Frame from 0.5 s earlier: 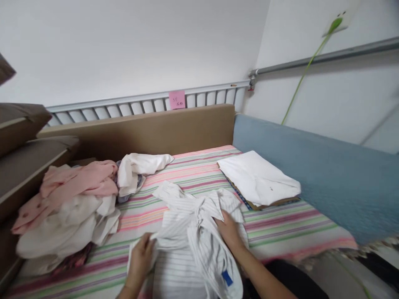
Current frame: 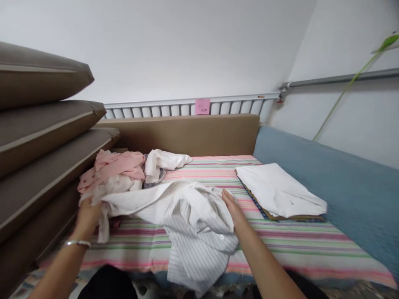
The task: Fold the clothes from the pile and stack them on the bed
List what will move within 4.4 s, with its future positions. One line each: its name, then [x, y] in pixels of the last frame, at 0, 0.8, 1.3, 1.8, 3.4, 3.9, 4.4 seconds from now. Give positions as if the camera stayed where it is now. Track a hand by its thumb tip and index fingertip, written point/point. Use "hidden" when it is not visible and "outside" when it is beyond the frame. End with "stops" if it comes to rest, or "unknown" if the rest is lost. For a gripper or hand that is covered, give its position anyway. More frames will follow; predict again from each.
white pinstriped shirt: [187, 220] [195, 228] [198, 219] [183, 228] [180, 237] [177, 234] [176, 231]
left hand: [102, 199]/[97, 197] [171, 205]/[176, 198] [175, 192]/[173, 192] [114, 246]/[112, 250] [124, 227]/[122, 235] [124, 236]/[125, 243] [118, 240]/[118, 248]
right hand: [223, 193]/[217, 190] [217, 248]/[211, 239] [218, 242]/[212, 237] [203, 224]/[197, 221] [194, 183]/[189, 181] [204, 195]/[201, 197] [205, 191]/[204, 191]

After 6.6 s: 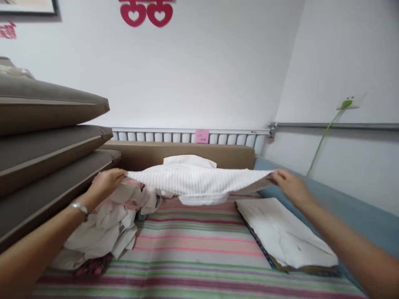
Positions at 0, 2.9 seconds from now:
white pinstriped shirt: [196, 180] [194, 246]
left hand: [127, 175]/[127, 174] [187, 288]/[188, 269]
right hand: [270, 181]/[267, 186] [229, 277]/[224, 268]

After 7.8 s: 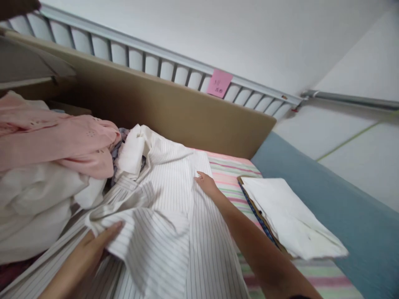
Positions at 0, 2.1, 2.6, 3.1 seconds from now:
white pinstriped shirt: [165, 233] [171, 259] [174, 266] [191, 234]
left hand: [118, 225]/[120, 215] [107, 195]/[106, 197] [57, 241]/[61, 227] [188, 152]/[184, 145]
right hand: [196, 179]/[197, 174] outside/[220, 277] outside/[218, 288] unknown

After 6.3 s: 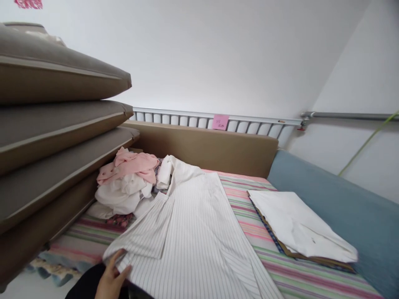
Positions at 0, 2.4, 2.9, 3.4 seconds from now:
white pinstriped shirt: [193, 237] [199, 210] [201, 210] [202, 222]

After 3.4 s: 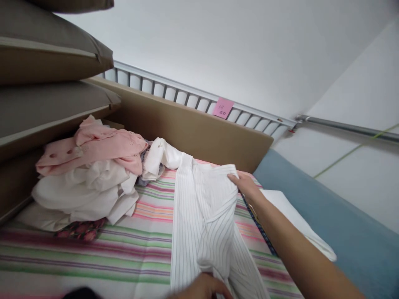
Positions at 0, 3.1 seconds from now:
white pinstriped shirt: [206, 233] [210, 256]
right hand: [228, 175]/[226, 177] outside

